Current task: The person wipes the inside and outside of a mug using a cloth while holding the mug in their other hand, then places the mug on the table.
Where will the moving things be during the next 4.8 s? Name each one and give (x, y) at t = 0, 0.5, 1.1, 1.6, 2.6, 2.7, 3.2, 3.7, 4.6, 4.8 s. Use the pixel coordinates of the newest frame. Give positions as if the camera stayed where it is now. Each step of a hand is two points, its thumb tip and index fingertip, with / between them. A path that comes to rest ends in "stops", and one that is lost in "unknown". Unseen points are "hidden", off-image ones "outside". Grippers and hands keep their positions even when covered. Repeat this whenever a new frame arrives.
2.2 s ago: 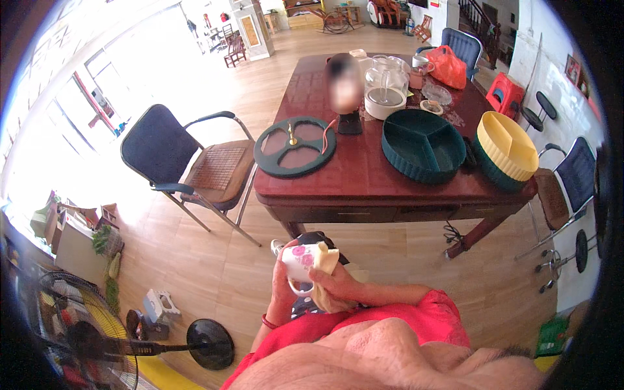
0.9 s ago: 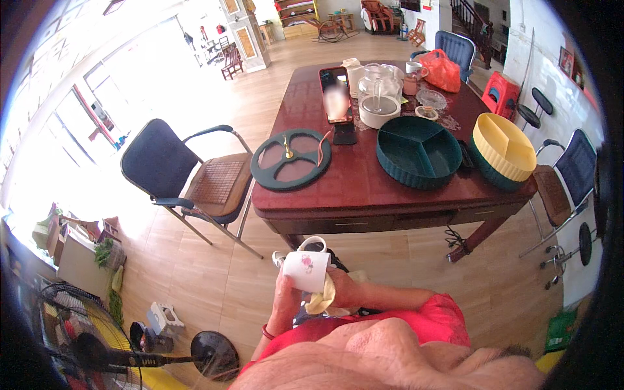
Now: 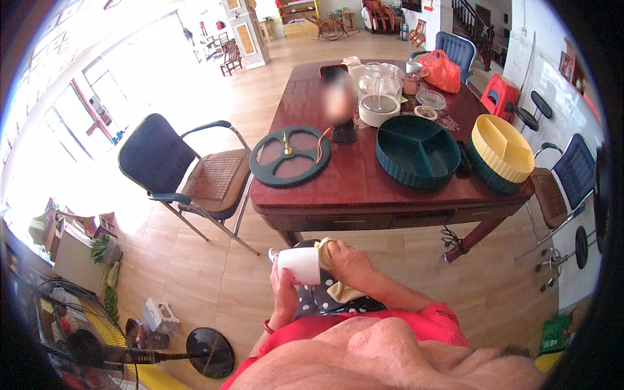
white mug with pink flowers: (299, 266) (307, 274) (310, 274) (310, 272) (313, 266) (311, 266) (307, 269) (310, 265) (310, 266) (312, 270)
yellow cloth: (330, 263) (353, 280) (356, 275) (356, 276) (360, 281) (360, 280) (356, 279) hidden hidden (355, 277)
left hand: (281, 268)/(288, 255) (284, 270)/(300, 263) (288, 267)/(301, 254) (283, 263)/(300, 255) (295, 273)/(302, 253) (291, 270)/(304, 254) (283, 265)/(304, 255) (283, 265)/(300, 249) (297, 272)/(302, 249) (295, 265)/(310, 257)
right hand: (328, 265)/(334, 249) (307, 300)/(297, 278) (308, 306)/(298, 279) (304, 297)/(292, 278) (312, 290)/(305, 271) (311, 290)/(303, 272) (305, 300)/(298, 274) (307, 293)/(297, 275) (312, 285)/(308, 275) (305, 294)/(299, 278)

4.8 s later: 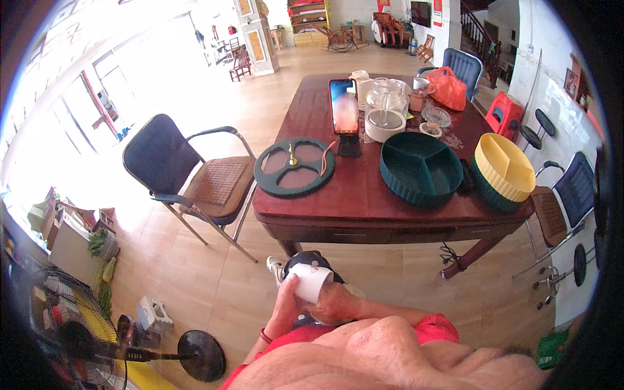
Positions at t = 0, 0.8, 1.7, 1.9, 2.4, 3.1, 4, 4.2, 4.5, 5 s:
white mug with pink flowers: (310, 282) (312, 285) (315, 296) (316, 292) (283, 276) (273, 273) (281, 278) (283, 279) (303, 290) (300, 277)
yellow cloth: (352, 291) (352, 292) (326, 281) (322, 271) (287, 267) (288, 273) (298, 273) (298, 284) (319, 271) (329, 276)
left hand: (293, 275)/(309, 268) (295, 277)/(309, 274) (310, 286)/(301, 296) (290, 275)/(294, 291) (276, 282)/(289, 287) (275, 294)/(285, 295) (275, 289)/(291, 292) (274, 292)/(288, 304) (288, 299)/(283, 301) (285, 294)/(295, 299)
right hand: (302, 304)/(296, 289) (310, 313)/(309, 298) (322, 290)/(322, 275) (325, 285)/(321, 269) (293, 279)/(292, 258) (304, 264)/(292, 251) (293, 299)/(305, 262) (292, 295)/(302, 254) (300, 255)/(281, 258) (312, 282)/(299, 278)

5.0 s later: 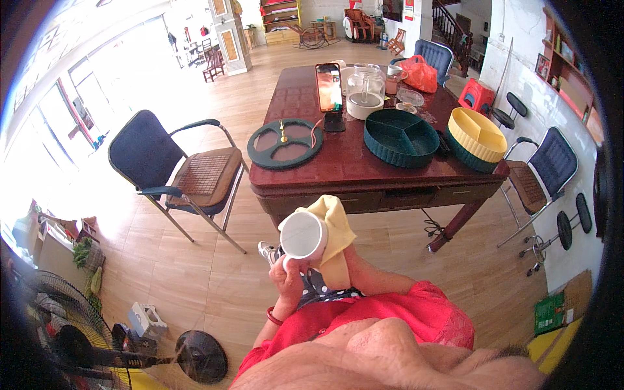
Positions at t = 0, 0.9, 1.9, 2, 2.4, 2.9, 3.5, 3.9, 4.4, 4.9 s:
white mug with pink flowers: (304, 238) (323, 248) (324, 256) (324, 257) (325, 261) (314, 251) (314, 248) (313, 253) (312, 253) (317, 249)
yellow cloth: (333, 230) (335, 230) (317, 238) (317, 236) (335, 231) (341, 240) (324, 241) (317, 232) (316, 237) (346, 218)
left hand: (292, 256)/(301, 263) (323, 262)/(315, 264) (301, 250)/(312, 262) (301, 249)/(314, 263) (298, 263)/(302, 284) (279, 258)/(301, 258) (303, 258)/(305, 279) (327, 270)/(310, 277) (339, 271)/(314, 273) (313, 257)/(297, 269)
right hand: (320, 236)/(304, 238) (339, 221)/(323, 226) (317, 273)/(316, 226) (316, 271)/(316, 225) (334, 237)/(322, 227) (329, 263)/(321, 223) (324, 269)/(317, 223) (323, 266)/(314, 233) (321, 233)/(319, 228) (348, 206)/(341, 210)

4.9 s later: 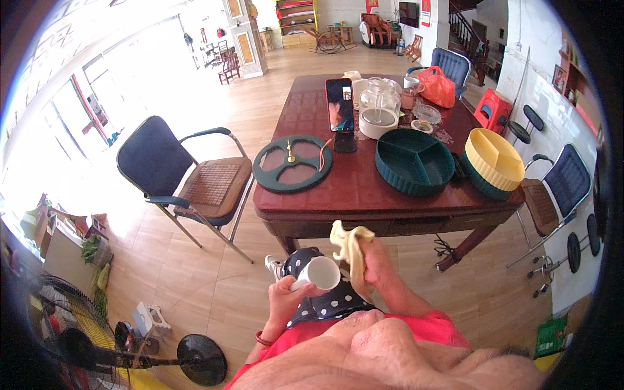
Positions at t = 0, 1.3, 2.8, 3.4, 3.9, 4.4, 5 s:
white mug with pink flowers: (319, 276) (311, 256) (311, 261) (312, 258) (309, 259) (312, 261) (314, 271)
yellow cloth: (351, 249) (321, 285) (327, 289) (329, 282) (330, 274) (328, 279) (322, 303)
left hand: (314, 284)/(298, 294) (299, 256)/(299, 239) (285, 262)/(299, 245) (292, 262)/(305, 247) (300, 273)/(297, 242) (299, 262)/(305, 247) (293, 258)/(308, 252)
right hand: (354, 236)/(347, 239) (307, 278)/(302, 265) (310, 288)/(299, 273) (311, 290)/(305, 270) (310, 287)/(307, 269) (311, 288)/(304, 273) (315, 299)/(301, 284)

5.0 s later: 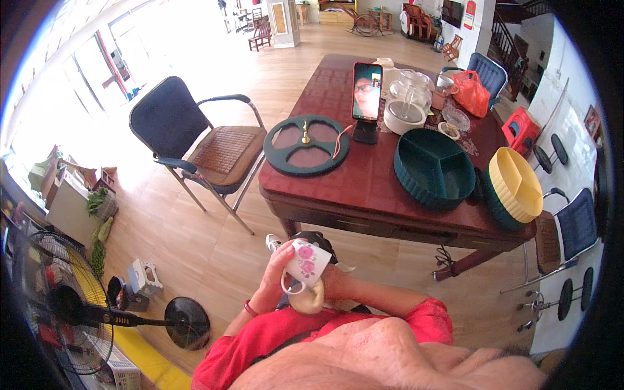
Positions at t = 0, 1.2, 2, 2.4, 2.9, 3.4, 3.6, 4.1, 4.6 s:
yellow cloth: (308, 297) (328, 267) (312, 294) (320, 293) (301, 293) (306, 291) (317, 291) (329, 272) (332, 276)
left hand: (287, 246)/(305, 241) (298, 263)/(301, 231) (294, 250)/(308, 248) (290, 248)/(305, 244) (293, 247)/(308, 244) (295, 251)/(309, 249) (299, 256)/(313, 250) (309, 286)/(300, 238) (308, 275)/(307, 245)
right hand: (302, 292)/(291, 274) (308, 278)/(311, 254) (300, 295)/(298, 268) (305, 295)/(296, 273) (295, 287)/(292, 265) (300, 291)/(300, 272) (312, 280)/(309, 261) (318, 278)/(319, 258) (310, 285)/(310, 268)

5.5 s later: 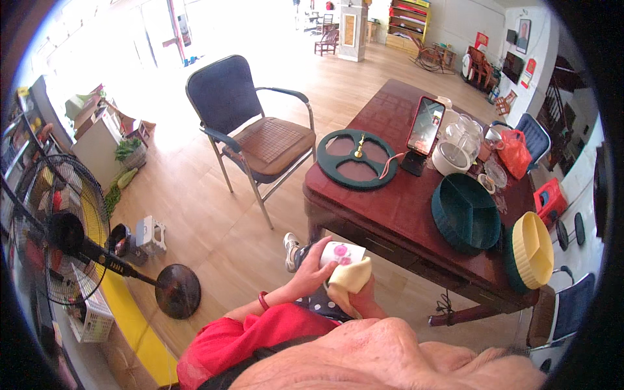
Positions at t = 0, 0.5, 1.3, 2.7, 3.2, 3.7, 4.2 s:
white mug with pink flowers: (341, 257) (348, 259) (340, 266) (328, 276) (322, 258) (328, 267) (334, 276)
yellow cloth: (350, 280) (367, 271) (403, 260) (358, 266) (366, 265) (346, 270) (331, 301)
left hand: (337, 262)/(332, 246) (348, 301)/(337, 288) (321, 252)/(317, 272) (305, 253)/(318, 261) (319, 270)/(307, 274) (332, 288)/(322, 287) (334, 274)/(337, 257)
right hand: (339, 278)/(345, 264) (361, 265)/(366, 256) (389, 251)/(384, 241) (345, 263)/(344, 256) (356, 256)/(355, 253) (332, 280)/(336, 271) (321, 298)/(321, 280)

